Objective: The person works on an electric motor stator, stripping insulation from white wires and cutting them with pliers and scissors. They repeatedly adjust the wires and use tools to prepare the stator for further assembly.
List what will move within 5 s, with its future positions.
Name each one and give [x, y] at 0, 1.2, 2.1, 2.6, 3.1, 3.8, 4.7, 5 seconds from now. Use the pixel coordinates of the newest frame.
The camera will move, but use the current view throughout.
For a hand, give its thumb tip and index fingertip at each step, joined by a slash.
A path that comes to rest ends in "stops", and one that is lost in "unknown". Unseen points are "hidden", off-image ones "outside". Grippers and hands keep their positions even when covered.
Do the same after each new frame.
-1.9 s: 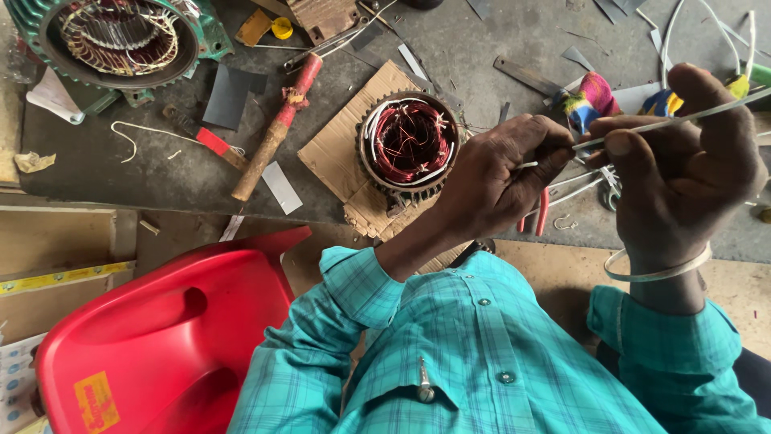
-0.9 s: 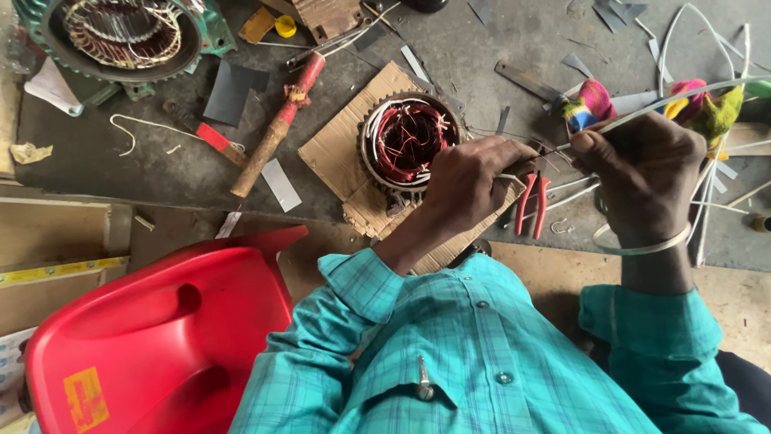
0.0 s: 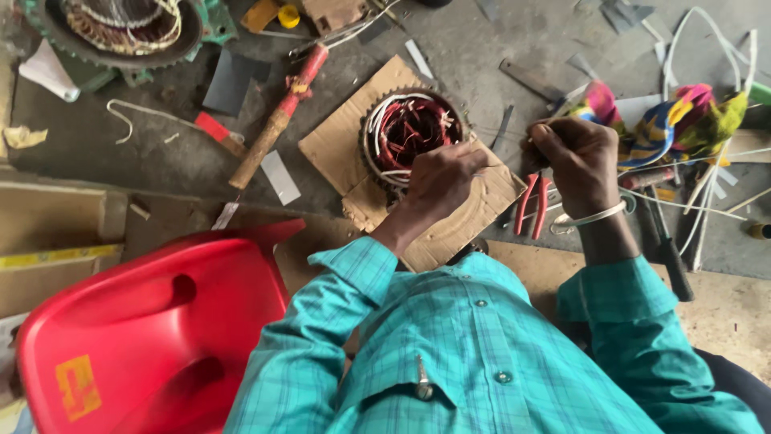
white insulating wire sleeve: [578, 111] [616, 109] [605, 145] [602, 151] [607, 147] [579, 121] [540, 115] [493, 143]
left hand: [485, 166]/[482, 165] [519, 151]/[531, 143] [524, 159]/[534, 152] [517, 155]/[527, 147] [522, 162]/[526, 151] [484, 169]/[501, 156] [460, 152]/[466, 150] [442, 153]/[452, 134]
right hand: [544, 126]/[537, 127] [590, 114]/[599, 121] [598, 133]/[617, 155] [604, 153]/[609, 139] [597, 157]/[609, 144] [561, 130]/[550, 135] [489, 149]/[492, 145] [459, 152]/[464, 147]

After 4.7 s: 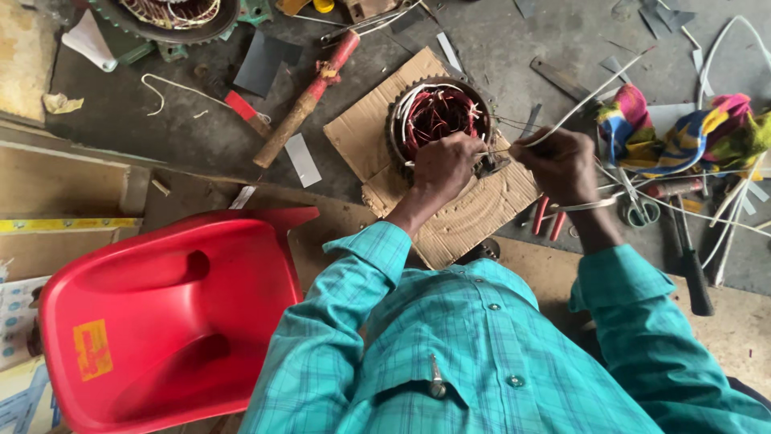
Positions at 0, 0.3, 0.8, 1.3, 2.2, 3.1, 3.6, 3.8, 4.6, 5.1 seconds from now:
white insulating wire sleeve: [566, 118] [515, 144] [469, 153] [443, 216] hidden [498, 176] [498, 173] hidden hidden hidden
white insulating wire sleeve: hidden hidden hidden hidden [660, 222] [710, 174] [655, 200] [652, 194] [581, 219] [726, 149]
left hand: [480, 150]/[486, 149] [462, 151]/[474, 132] [450, 161]/[458, 157] [431, 178]/[440, 167] [540, 119]/[537, 123] [585, 134]/[581, 134] [581, 141]/[585, 131] [567, 139]/[574, 131] [571, 139]/[577, 140] [582, 143]/[580, 133]
right hand: [511, 149]/[514, 146] [478, 150]/[484, 146] [471, 149]/[476, 150] [460, 232]/[459, 225] [621, 216]/[622, 201] [613, 149]/[659, 123] [595, 148]/[602, 136] [599, 144]/[607, 147] [596, 176]/[587, 158] [598, 149]/[610, 140]

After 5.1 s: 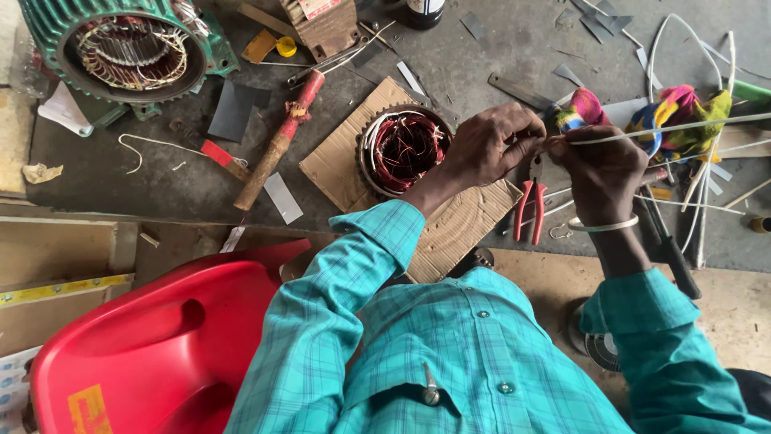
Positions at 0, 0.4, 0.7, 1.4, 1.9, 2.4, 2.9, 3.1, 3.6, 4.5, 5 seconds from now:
white insulating wire sleeve: [669, 129] [658, 146] [663, 158] [654, 159] [649, 174] [631, 189] [653, 162] [674, 158] [640, 132] [574, 193] [574, 193]
red-handled pliers: [531, 197] [531, 197] [531, 197] [531, 197] [531, 197] [531, 197] [531, 197] [531, 197] [531, 197] [542, 191] [544, 186]
right hand: [556, 144]/[566, 135] [566, 143]/[562, 137] [580, 143]/[574, 137] [573, 147]/[567, 137] [570, 149]/[566, 137] [570, 148]/[569, 134] [564, 143]/[562, 136] [585, 141]/[577, 136] [576, 152]/[567, 160] [534, 224]/[526, 203] [522, 225]/[520, 195]

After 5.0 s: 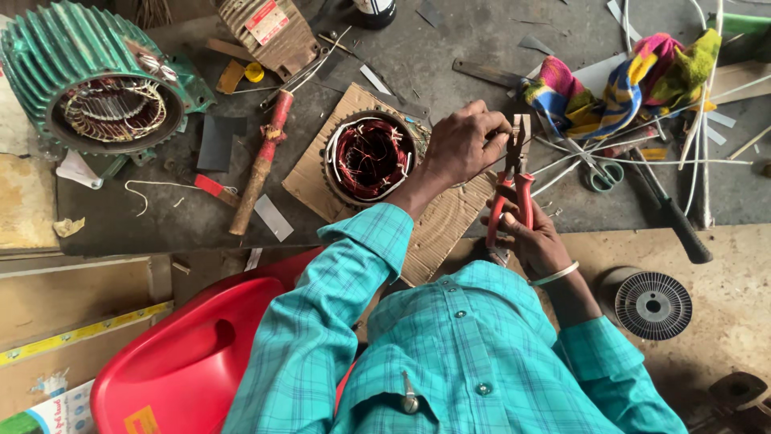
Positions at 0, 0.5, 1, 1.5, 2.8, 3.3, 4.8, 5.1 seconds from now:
white insulating wire sleeve: [554, 180] [554, 180] [554, 180] [554, 180] [627, 118] [614, 109] [592, 130] [603, 111]
red-handled pliers: [514, 181] [514, 177] [541, 183] [528, 183] stops
left hand: [507, 137]/[507, 130] [501, 139]/[501, 132] [507, 142]/[506, 135] [505, 126]/[508, 123] [504, 127]/[500, 123] [501, 129]/[498, 122] [496, 126]/[497, 118] [478, 126]/[482, 115]
right hand: [508, 218]/[505, 186] [499, 207]/[508, 207] [532, 209]/[545, 206] [556, 182]/[562, 174] [553, 124]/[586, 103] [545, 120]/[572, 98] [511, 127]/[510, 126] [509, 123]/[507, 125]

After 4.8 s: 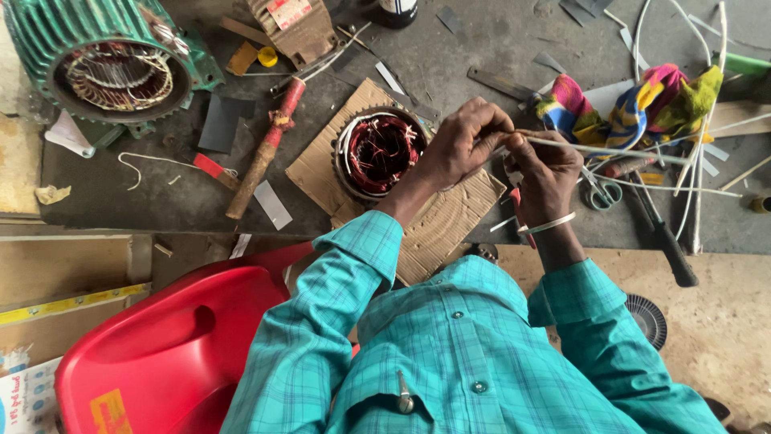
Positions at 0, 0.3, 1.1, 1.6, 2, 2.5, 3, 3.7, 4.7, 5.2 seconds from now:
white insulating wire sleeve: hidden hidden [464, 177] [464, 177] [464, 177] [464, 177] [456, 170] [432, 177] [420, 166] [420, 166]
white insulating wire sleeve: [602, 149] [615, 131] [522, 133] [484, 150] [459, 155] [434, 161] stops
small stator with red copper windings: [382, 152] [382, 152] [382, 152] [388, 167] [356, 169] stops
left hand: [505, 135]/[507, 127] [486, 133]/[492, 123] [441, 138]/[445, 140] [404, 163]/[408, 155] [362, 226]/[364, 220] [396, 236]/[398, 230] [476, 162]/[486, 175] [446, 163]/[459, 170] [495, 228]/[498, 225] [497, 228]/[499, 224]
right hand: [519, 138]/[518, 137] [517, 133]/[515, 135] [465, 138]/[468, 140] [443, 148]/[445, 142] [439, 152]/[439, 144] [498, 172]/[498, 151] [521, 176]/[521, 165] [489, 218]/[484, 216] [591, 209]/[589, 191] [589, 212]/[586, 192]

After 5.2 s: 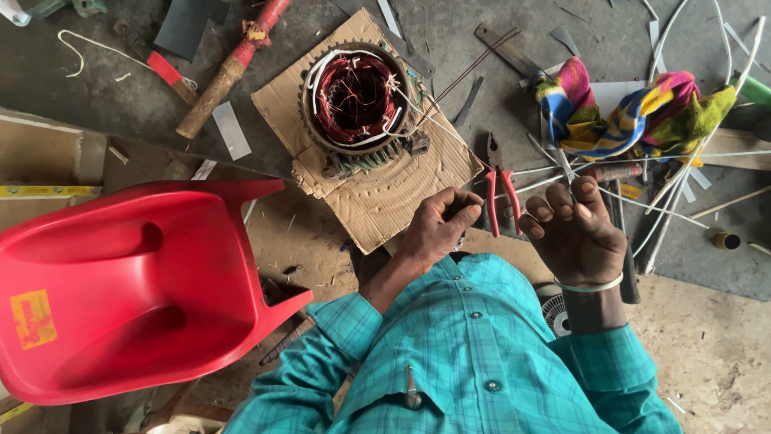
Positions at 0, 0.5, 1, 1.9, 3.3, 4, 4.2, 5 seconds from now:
white insulating wire sleeve: [417, 125] [417, 125] [417, 125] [417, 125] [417, 125] [491, 171] [516, 177] [516, 177]
multicolored cloth: [629, 116] [629, 116] [629, 116] [629, 116] [629, 116] [629, 116] [629, 116] [556, 27]
left hand: [479, 209]/[481, 205] [515, 232]/[522, 222] [520, 227]/[522, 214] [507, 216]/[510, 194] [381, 232]/[374, 230] [339, 228]/[335, 225] [342, 196]/[338, 192] [288, 178]/[282, 170]
right hand: [583, 214]/[586, 193] [543, 238]/[580, 209] [535, 228]/[579, 209] [522, 213]/[546, 201] [489, 229]/[487, 209] [487, 204]/[537, 180] [536, 224]/[571, 205] [560, 157]/[576, 130]

